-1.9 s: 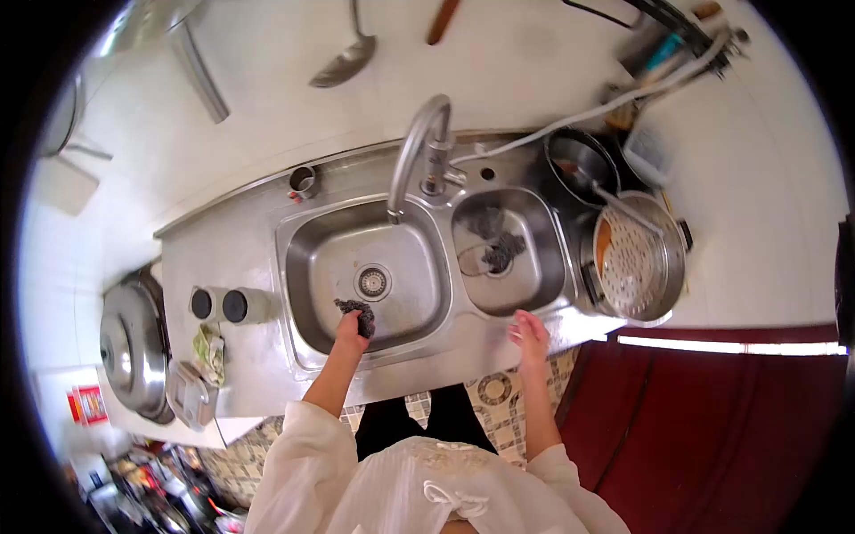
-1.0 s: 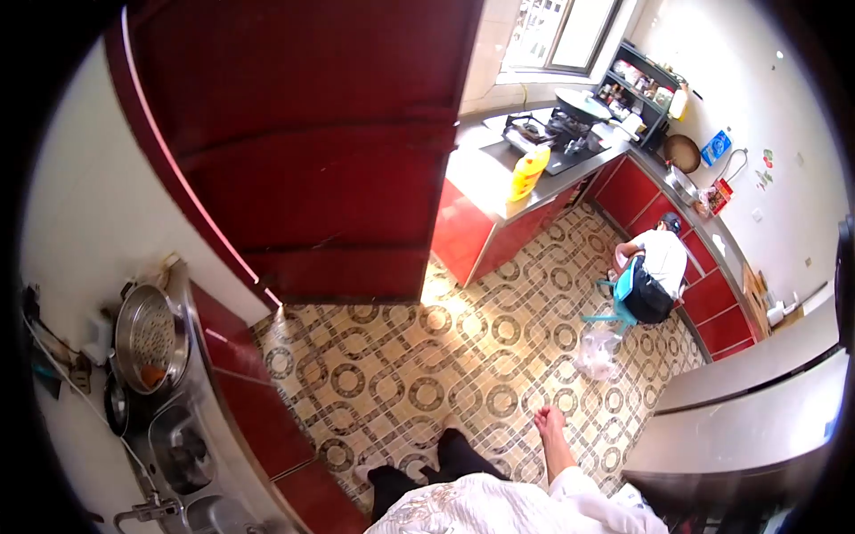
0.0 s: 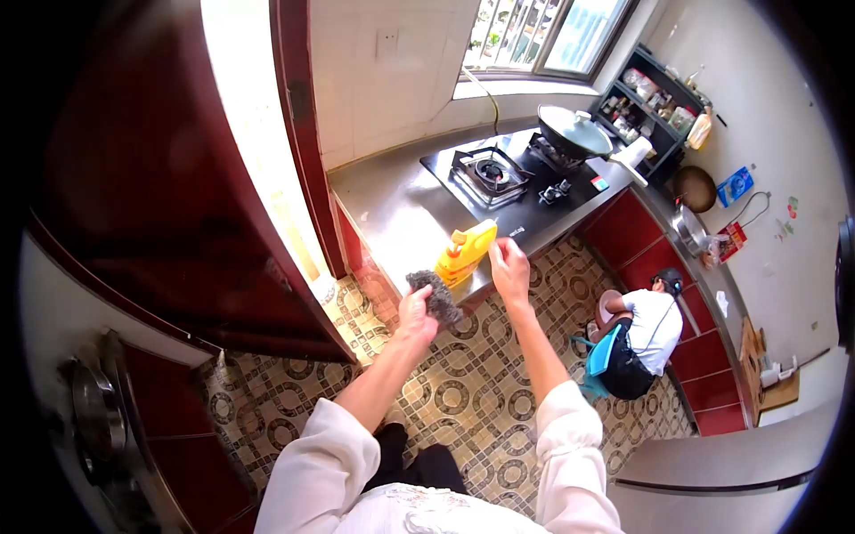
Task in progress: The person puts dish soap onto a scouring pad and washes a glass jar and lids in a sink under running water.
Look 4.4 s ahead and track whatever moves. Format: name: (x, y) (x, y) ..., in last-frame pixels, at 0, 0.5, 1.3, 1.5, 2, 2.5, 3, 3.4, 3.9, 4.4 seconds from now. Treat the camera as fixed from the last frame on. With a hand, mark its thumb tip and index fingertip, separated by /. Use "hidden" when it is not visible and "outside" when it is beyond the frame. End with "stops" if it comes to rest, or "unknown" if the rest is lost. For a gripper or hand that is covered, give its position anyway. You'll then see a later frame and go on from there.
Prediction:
steel wool scouring pad: (436, 296) (449, 268) (454, 270) (448, 272) (312, 396) outside outside outside outside outside
left hand: (431, 285)/(425, 275) (437, 259)/(449, 250) (437, 260)/(447, 251) (432, 264)/(441, 256) (299, 395)/(301, 385) outside outside outside unknown
right hand: (493, 244)/(495, 249) (448, 230)/(450, 230) (447, 233)/(451, 234) (444, 233)/(448, 235) (481, 199)/(475, 195) (290, 416)/(292, 412) outside unknown

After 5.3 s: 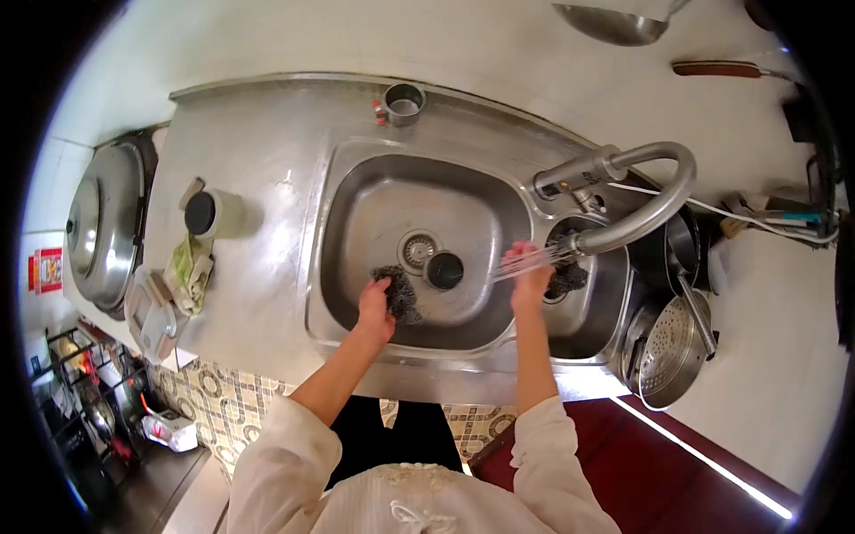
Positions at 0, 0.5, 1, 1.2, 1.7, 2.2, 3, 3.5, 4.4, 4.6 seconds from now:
steel wool scouring pad: (398, 294) (389, 303) (376, 299) (364, 298) (347, 306) (360, 306) (403, 311) (384, 309) (391, 299) (396, 303)
glass jar with black lid: (444, 270) (443, 273) (477, 236) stops
glass jar with black lid: (207, 214) (207, 214) (207, 214) (207, 214) (204, 216) (384, 234) (464, 287) (411, 251) (386, 211) (386, 211)
left hand: (391, 279)/(385, 274) (378, 290)/(379, 283) (363, 286)/(363, 282) (350, 284)/(355, 278) (330, 290)/(340, 286) (346, 294)/(351, 288) (392, 295)/(394, 290) (372, 295)/(374, 286) (381, 288)/(383, 281) (386, 290)/(393, 286)
right hand: (526, 245)/(517, 245) (435, 292)/(441, 256) (472, 259)/(508, 241) (467, 282)/(468, 288) (192, 235)/(174, 201) (347, 249)/(372, 209) (453, 299)/(485, 275) (398, 262)/(427, 233) (525, 275)/(516, 276) (592, 232)/(583, 228)

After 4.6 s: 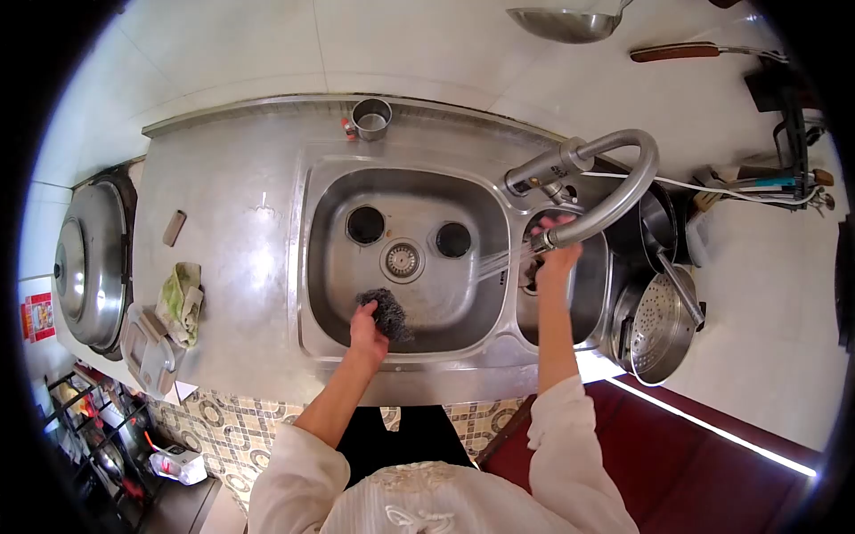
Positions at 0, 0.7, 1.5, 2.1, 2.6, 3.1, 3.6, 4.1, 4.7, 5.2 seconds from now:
steel wool scouring pad: (385, 312) (408, 318) (396, 292) (426, 257) (437, 269) (433, 255) (430, 253) (420, 252) (448, 272) (436, 279)
glass jar with black lid: (452, 240) (452, 240) (430, 268) (430, 274) (434, 283) (430, 268) (431, 266) (421, 274) (445, 286) (438, 289)
left hand: (373, 302)/(380, 297) (393, 306)/(400, 301) (377, 281)/(386, 266) (429, 265)/(421, 247) (427, 269)/(428, 247) (423, 266)/(418, 237) (435, 265)/(424, 238) (413, 256)/(411, 240) (439, 276)/(443, 257) (432, 286)/(437, 264)
right hand: (566, 223)/(557, 220) (554, 208)/(556, 200) (427, 284)/(439, 245) (415, 288)/(427, 259) (419, 281)/(425, 257) (432, 270)/(424, 261) (431, 270)/(419, 262) (408, 295)/(428, 254) (425, 289)/(431, 269) (430, 303)/(435, 263)

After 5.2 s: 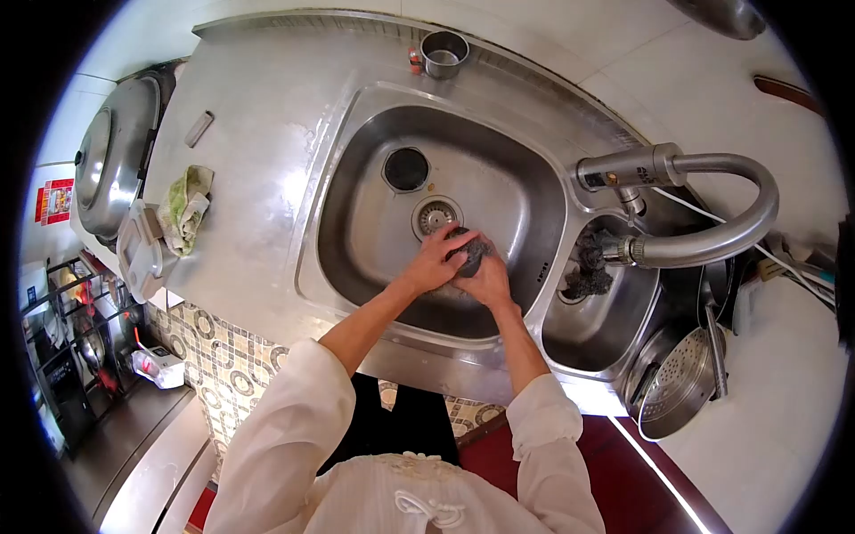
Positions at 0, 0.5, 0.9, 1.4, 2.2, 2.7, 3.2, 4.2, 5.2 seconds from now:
steel wool scouring pad: (469, 252) (481, 253) (455, 261) (438, 256) (441, 245) (472, 241) (477, 245) (485, 248) (478, 223)
glass jar with black lid: (468, 264) (473, 265) (459, 270) (458, 248) (471, 246) (476, 253) (478, 254) (484, 258) (482, 244)
left hand: (463, 260)/(476, 236) (473, 260)/(477, 239) (443, 260)/(448, 241) (435, 239)/(443, 224) (441, 241)/(427, 222) (464, 252)/(468, 220) (469, 264)/(475, 227) (476, 244)/(480, 219) (473, 231)/(472, 207)
right hand: (454, 277)/(473, 234) (449, 269)/(471, 245) (449, 278)/(474, 249) (448, 272)/(470, 226) (481, 242)/(490, 234) (467, 265)/(493, 224) (466, 258)/(489, 228) (466, 255)/(488, 232) (458, 247)/(496, 233)

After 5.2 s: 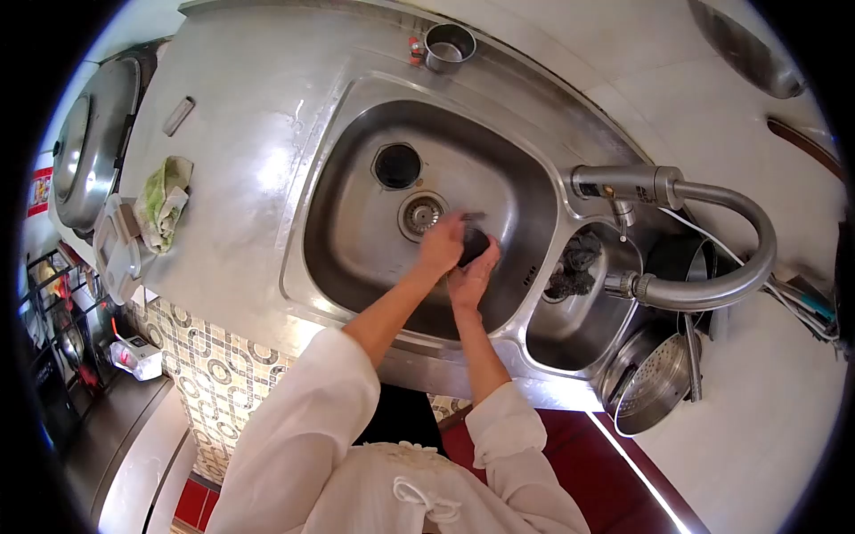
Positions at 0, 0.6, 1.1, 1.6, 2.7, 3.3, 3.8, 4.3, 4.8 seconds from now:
steel wool scouring pad: (468, 223) (484, 232) (478, 236) (464, 218) (469, 217) (468, 231) (416, 248) (365, 230) (415, 228)
glass jar with black lid: (472, 246) (476, 247) (472, 248) (466, 246) (474, 238) (473, 248) (472, 210) (478, 184) (478, 184)
glass jar with black lid: (397, 167) (397, 167) (397, 167) (397, 167) (397, 167) (397, 167) (397, 167) (390, 167) (454, 254)
left hand: (463, 231)/(462, 206) (474, 234)/(476, 207) (470, 240)/(477, 217) (458, 215)/(463, 197) (458, 213)/(459, 196) (462, 243)/(461, 225) (415, 257)/(410, 242) (363, 236)/(359, 230) (407, 233)/(401, 218)
right hand: (447, 248)/(485, 235) (480, 242)/(481, 232) (473, 242)/(477, 232) (474, 247)/(487, 237) (469, 239)/(491, 225) (456, 254)/(489, 225) (453, 222)/(491, 190) (380, 182)/(399, 140) (438, 262)/(470, 234)

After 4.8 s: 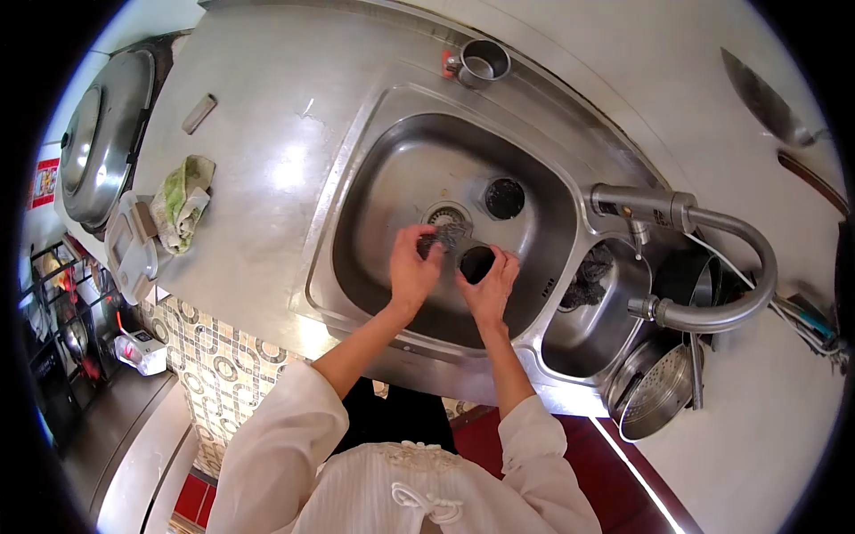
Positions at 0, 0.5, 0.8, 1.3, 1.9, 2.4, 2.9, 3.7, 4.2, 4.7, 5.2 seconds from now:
steel wool scouring pad: (444, 240) (404, 240) (387, 236) (417, 243) (496, 234) (483, 241) (470, 248) (517, 242) (503, 233) (459, 284) (494, 226)
glass jar with black lid: (504, 199) (504, 199) (504, 199) (498, 215) (487, 252) (489, 250) (491, 249) (500, 261) (497, 257) (483, 241) (496, 242)
glass jar with black lid: (477, 264) (467, 235) (429, 178) (432, 170) stops
left hand: (436, 245)/(430, 230) (403, 242)/(396, 230) (387, 237)/(379, 228) (415, 250)/(410, 240) (486, 227)/(488, 223) (473, 233)/(472, 227) (468, 250)/(467, 244) (501, 233)/(504, 228) (492, 228)/(493, 226) (448, 263)/(451, 262) (480, 234)/(488, 225)
right hand: (462, 273)/(494, 246) (457, 246)/(488, 215) (418, 192)/(443, 152) (485, 228)/(507, 193) (468, 264)/(506, 232) (470, 260)/(500, 228) (474, 260)/(504, 226) (508, 248)/(509, 243) (508, 244)/(509, 238) (501, 223)/(503, 214) (496, 231)/(504, 224)

